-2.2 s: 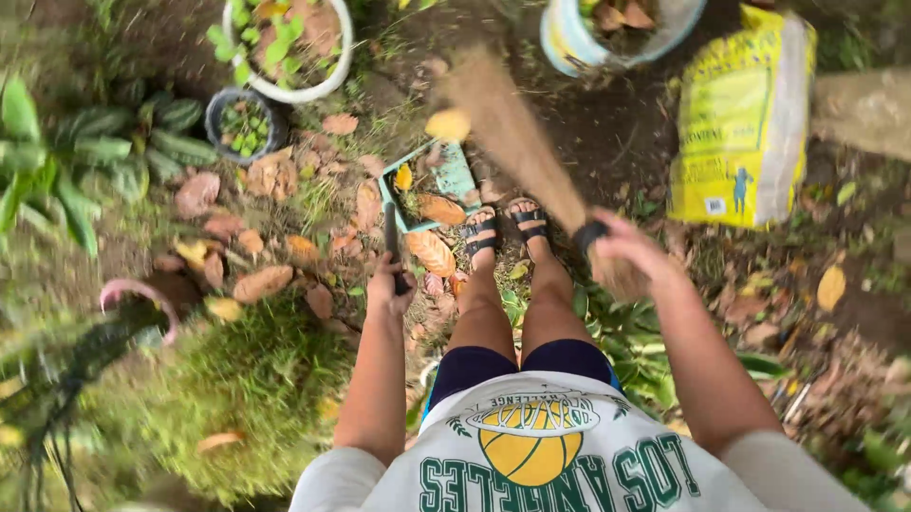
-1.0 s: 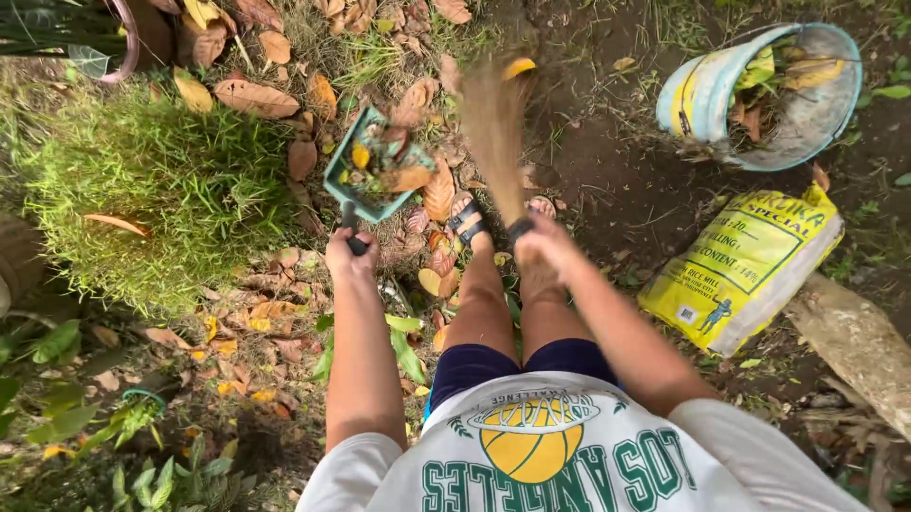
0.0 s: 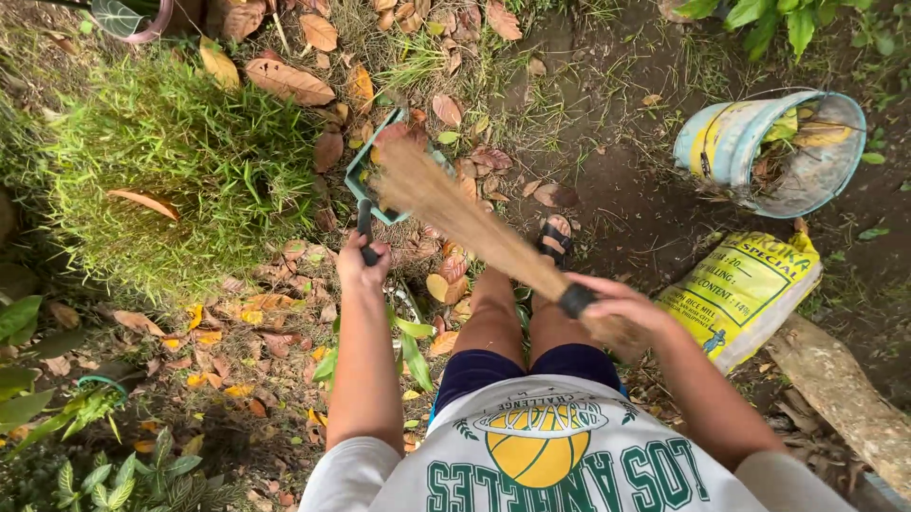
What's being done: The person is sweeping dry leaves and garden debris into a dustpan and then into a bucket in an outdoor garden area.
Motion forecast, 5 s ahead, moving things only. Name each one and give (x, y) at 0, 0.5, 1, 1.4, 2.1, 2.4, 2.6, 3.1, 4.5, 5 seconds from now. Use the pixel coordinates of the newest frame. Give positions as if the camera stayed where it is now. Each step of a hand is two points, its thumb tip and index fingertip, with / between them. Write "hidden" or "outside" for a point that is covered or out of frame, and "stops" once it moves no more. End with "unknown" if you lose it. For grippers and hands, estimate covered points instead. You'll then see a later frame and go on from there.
brown stick broom: (498, 245) (465, 196) (577, 132) (459, 231) (452, 161) (495, 223) (515, 134) (464, 231) (391, 72) (444, 224)
green long-handled dustpan: (379, 174) (369, 197) (372, 195) (359, 204) (367, 195) (362, 202) (373, 194) (356, 196) (347, 231) (351, 242)
left hand: (359, 237)/(358, 233) (352, 251)/(360, 248) (353, 247)/(354, 246) (349, 248)/(356, 248) (357, 248)/(354, 243) (350, 254)/(353, 256) (351, 276)/(352, 280) (355, 266)/(359, 261) (376, 283)/(377, 286) (367, 280)/(371, 279)
right hand: (595, 313)/(567, 275) (509, 266)/(498, 250) (617, 207)/(613, 174) (544, 268)/(520, 238) (500, 221)/(495, 187) (588, 259)/(558, 226) (576, 206)/(567, 163) (552, 259)/(525, 229) (418, 123)/(411, 75) (534, 248)/(505, 220)

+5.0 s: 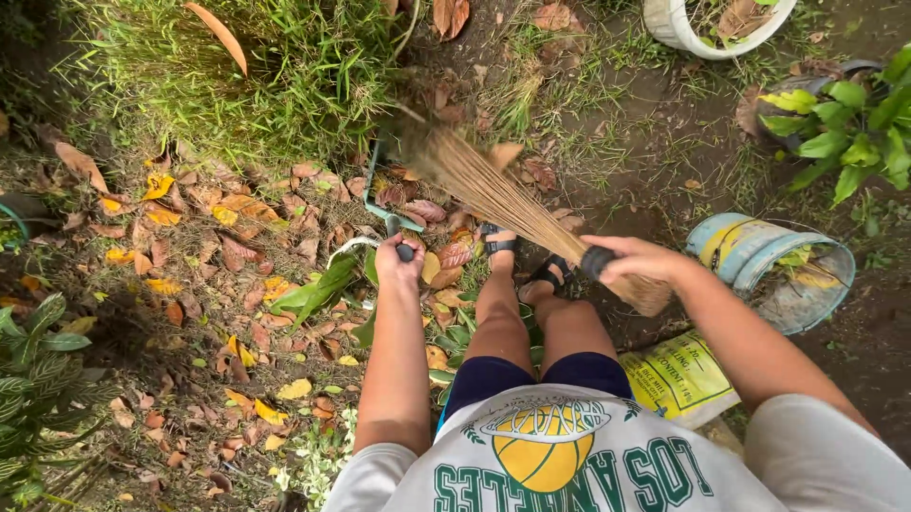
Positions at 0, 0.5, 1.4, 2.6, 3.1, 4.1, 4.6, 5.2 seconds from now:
brown stick broom: (524, 216) (513, 125) (615, 222) (725, 417) (791, 502) (910, 485) (906, 391) outside
green long-handled dustpan: (399, 192) (394, 196) (428, 206) (859, 289) outside outside outside outside
left hand: (398, 236)/(401, 237) (398, 244)/(398, 245) (405, 309)/(401, 314) (661, 327)/(659, 303) (856, 388)/(874, 335) (836, 414)/outside (899, 357)/outside outside
right hand: (610, 277)/(582, 239) (548, 190)/(534, 163) (680, 332)/(659, 280) (711, 439)/(699, 434) outside/(754, 504) outside/(852, 498) (886, 410)/(866, 405) outside

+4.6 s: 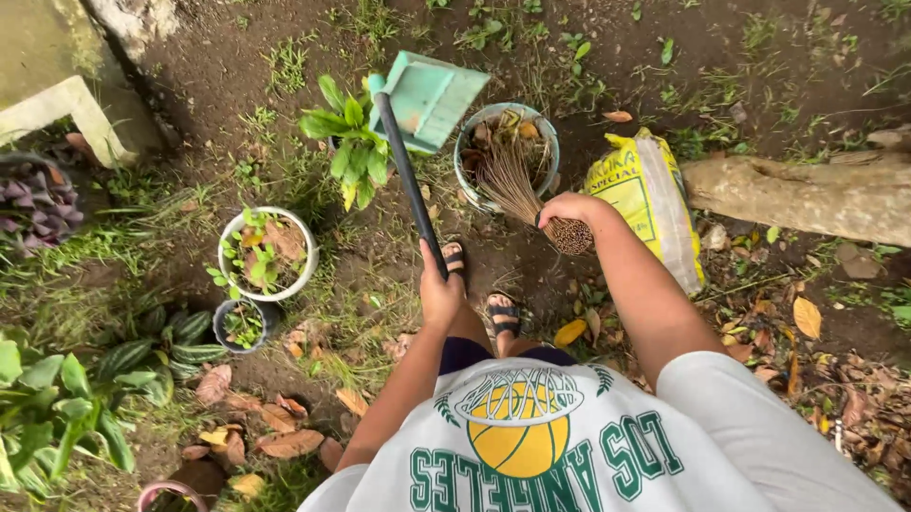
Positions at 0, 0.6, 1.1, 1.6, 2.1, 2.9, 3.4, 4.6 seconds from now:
brown stick broom: (527, 199) (557, 208) (616, 227) (560, 304) (610, 288) (613, 274) (644, 256) (587, 293)
green long-handled dustpan: (424, 104) (426, 92) (429, 126) (429, 207) (436, 236) (459, 263) (491, 214) (502, 100)
left hand: (451, 276)/(417, 242) (428, 232)/(402, 196) (440, 240)/(411, 211) (458, 303)/(426, 285) (457, 331)/(438, 314) (443, 323)/(442, 323) (475, 321)/(472, 319) (484, 275)/(463, 232)
right hand: (540, 223)/(543, 225) (607, 274)/(600, 246) (639, 314)/(638, 281) (612, 350)/(585, 344) (693, 370)/(642, 347) (720, 348)/(655, 329) (731, 343)/(673, 326) (672, 343)/(625, 327)

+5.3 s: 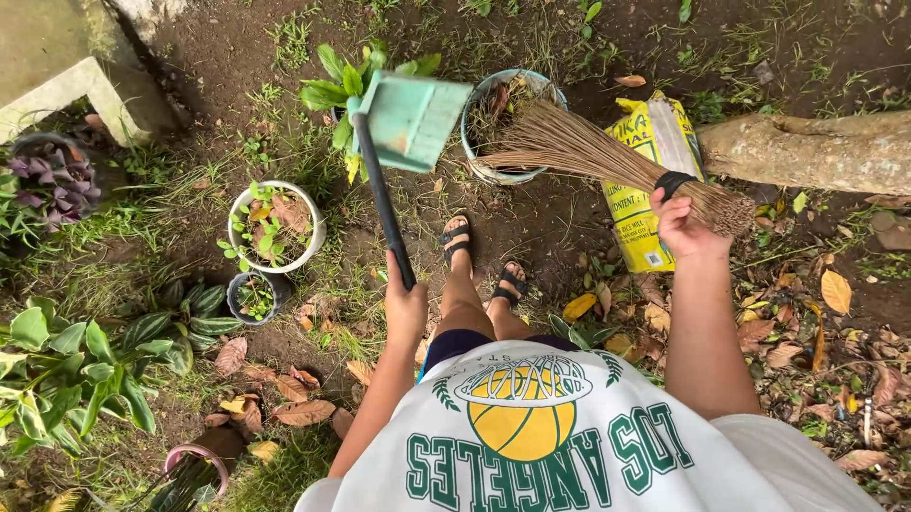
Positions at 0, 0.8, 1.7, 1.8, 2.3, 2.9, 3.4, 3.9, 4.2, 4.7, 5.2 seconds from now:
brown stick broom: (615, 164) (668, 200) (586, 171) (587, 170) (524, 169) (467, 230) (488, 200) (526, 172) (551, 99) outside outside
green long-handled dustpan: (406, 122) (420, 199) (425, 193) (426, 192) (433, 183) stops
light blue bucket: (512, 127) (512, 127) (512, 127) (512, 127) (512, 127) (512, 127) (518, 124) (526, 88) (592, 36) outside outside
left hand: (424, 285)/(388, 251) (416, 233)/(406, 219) (405, 179)/(403, 173) (403, 173)/(399, 168) (462, 185)/(425, 177) (482, 217)/(463, 232) (491, 191)/(477, 199) (525, 160)/(518, 174) (549, 81)/(544, 94) outside outside
right hand: (726, 196)/(673, 186) (779, 281)/(703, 268) (606, 189)/(596, 199) (587, 203)/(602, 196) (554, 200)/(542, 202) (560, 172)/(554, 177) (554, 153)/(558, 152) (563, 112)/(566, 113) (623, 69)/(621, 77) outside outside

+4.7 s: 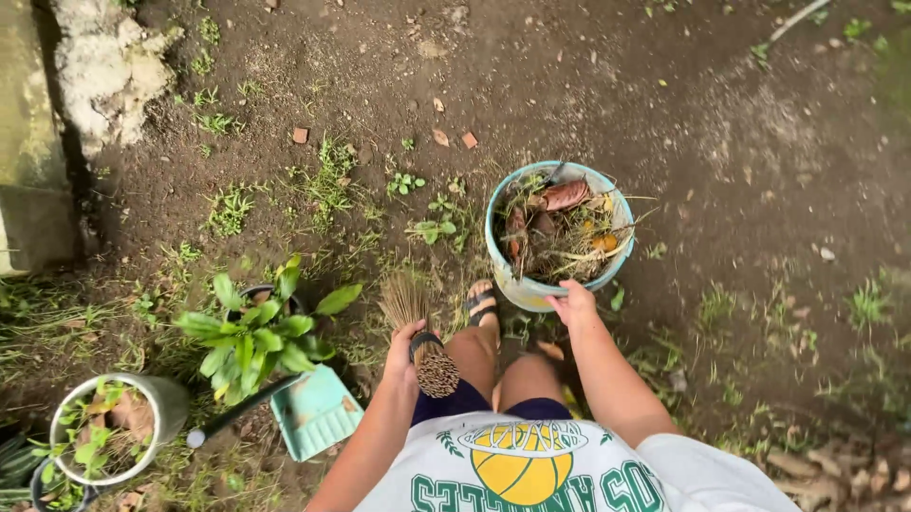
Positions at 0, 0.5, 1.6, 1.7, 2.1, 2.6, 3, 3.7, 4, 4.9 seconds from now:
brown stick broom: (417, 330) (458, 246) (549, 253) (524, 304) (432, 420) (373, 452) (311, 372) (191, 465) outside (547, 390)
green long-handled dustpan: (315, 411) (315, 411) (315, 411) (315, 411) (315, 411) (315, 411) (315, 411) (354, 452) (377, 432) (468, 329)
light blue bucket: (559, 233) (540, 140) (524, 135) stops
left hand: (420, 319)/(411, 319) (472, 249)/(438, 255) (580, 305)/(552, 319) (593, 342)/(568, 357) (552, 398)/(539, 405) (379, 477)/(374, 474) (192, 457)/(206, 447) (333, 429)/(324, 427) (384, 400)/(374, 395) (471, 269)/(469, 267)
right hand: (563, 280)/(559, 283) (551, 174)/(547, 187) (563, 254)/(569, 261) (525, 303)/(532, 308) (490, 385)/(501, 386) (416, 418)/(427, 411) (343, 357)/(367, 356) (176, 445)/(211, 445) outside (527, 374)/(522, 360)

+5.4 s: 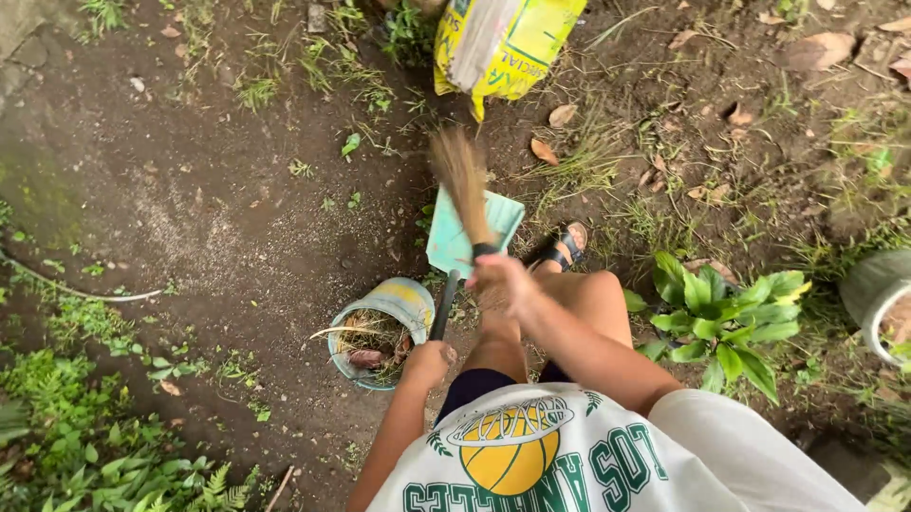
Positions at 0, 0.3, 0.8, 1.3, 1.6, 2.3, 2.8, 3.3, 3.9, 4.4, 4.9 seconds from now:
brown stick broom: (473, 213) (685, 192) (598, 246) (587, 258) (805, 207) outside outside (898, 265) outside outside outside
green long-handled dustpan: (470, 235) (468, 228) (447, 244) (457, 227) (487, 206) (546, 173) (562, 187) (613, 115) (657, 69) (680, 49) (698, 31)
left hand: (440, 363)/(448, 349) (439, 353)/(445, 342) (435, 346)/(434, 345) (442, 335)/(441, 334) (450, 331)/(458, 320) (548, 287)/(552, 279) (602, 283)/(605, 280) (672, 235)/(673, 225) (743, 139)/(744, 137) (824, 15)/(816, 26) outside
right hand: (482, 260)/(474, 271) (592, 270)/(596, 264) (584, 297)/(574, 305) (605, 311)/(593, 309) (698, 274)/(717, 270) (847, 308)/(857, 307) (851, 283)/(833, 287) (879, 288)/(844, 291) outside/(885, 280) outside outside

